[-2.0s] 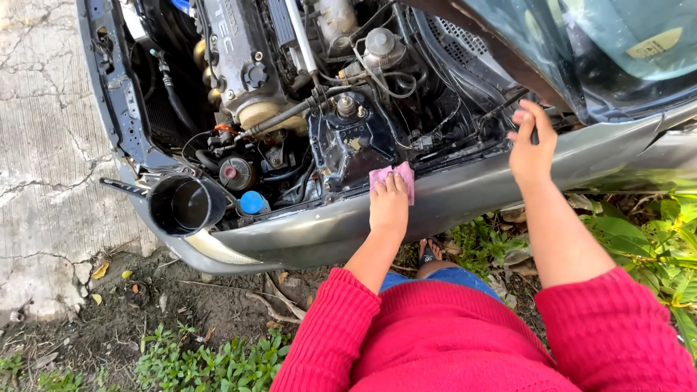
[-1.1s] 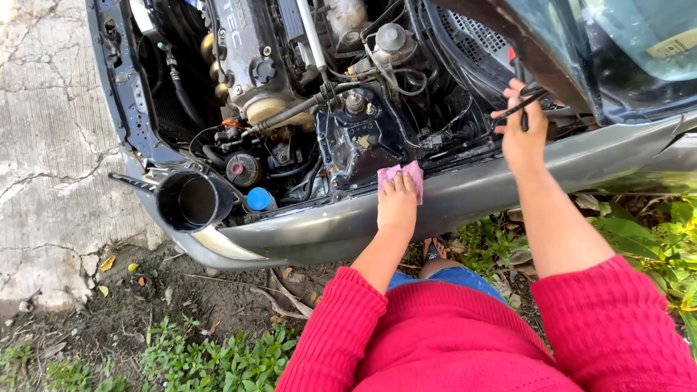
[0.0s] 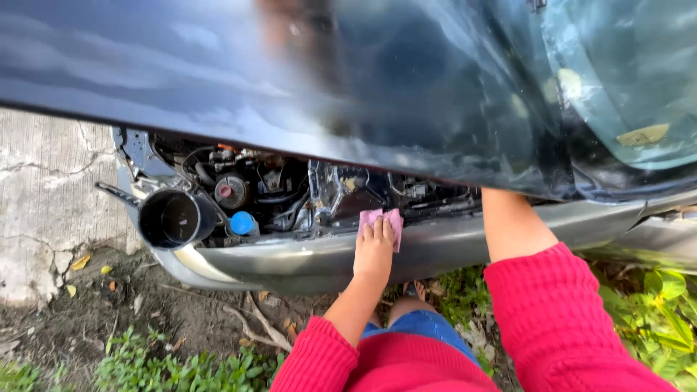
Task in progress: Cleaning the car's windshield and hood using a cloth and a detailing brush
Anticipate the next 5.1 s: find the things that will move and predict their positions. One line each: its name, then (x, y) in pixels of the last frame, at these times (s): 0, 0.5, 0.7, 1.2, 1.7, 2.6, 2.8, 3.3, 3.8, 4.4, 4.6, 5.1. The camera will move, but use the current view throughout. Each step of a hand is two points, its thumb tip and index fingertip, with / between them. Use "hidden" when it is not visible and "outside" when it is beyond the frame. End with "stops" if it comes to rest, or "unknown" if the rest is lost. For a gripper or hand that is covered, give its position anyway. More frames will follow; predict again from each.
black detailing brush with red collar: (505, 190) (516, 214) (542, 222) (539, 209) (540, 221) (566, 226) (553, 224) (543, 233) (565, 230) (563, 225) (549, 224) (530, 223)
pink cloth: (380, 225) (383, 225) (382, 224) (391, 223) (397, 223) (396, 223) (392, 223) stops
left hand: (384, 235)/(385, 218) (384, 231)/(387, 219) (382, 232)/(385, 220) (390, 246)/(397, 219) (399, 227)/(401, 217) (400, 226)/(400, 219) (397, 227)/(397, 219) stops
right hand: (485, 111)/(490, 114) (513, 213)/(514, 207) (545, 220)/(543, 211) (535, 203)/(538, 190) (541, 223)/(533, 215) (570, 223)/(562, 223) (566, 227)/(546, 219) (544, 233)/(537, 225) (576, 224)/(558, 210) (578, 223)/(552, 208) (558, 217)/(544, 206) (537, 218)/(520, 207)

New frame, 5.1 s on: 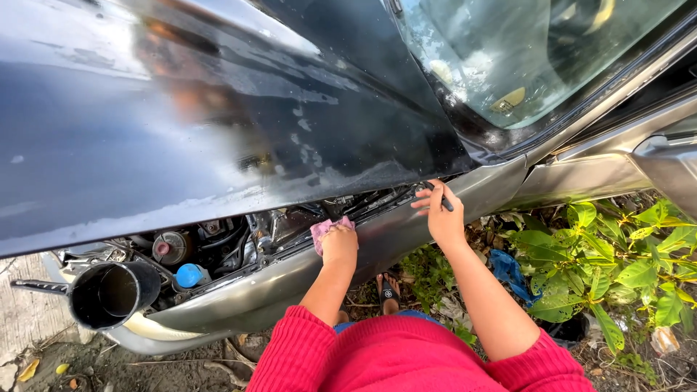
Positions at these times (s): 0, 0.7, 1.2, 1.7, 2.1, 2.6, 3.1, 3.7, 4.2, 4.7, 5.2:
black detailing brush with red collar: (437, 195) (418, 186) (412, 192) (415, 215) (443, 198) (450, 196) (449, 192) (434, 187) (440, 193) (438, 197) (420, 211)
right hand: (440, 189)/(426, 183) (409, 177)/(404, 171) (412, 186)/(415, 196) (418, 213)/(408, 205) (447, 192)/(435, 193) (450, 183)/(442, 176) (445, 183)/(433, 178) (424, 175)/(412, 180) (435, 179)/(422, 185) (435, 197)/(428, 192) (427, 204)/(409, 205)

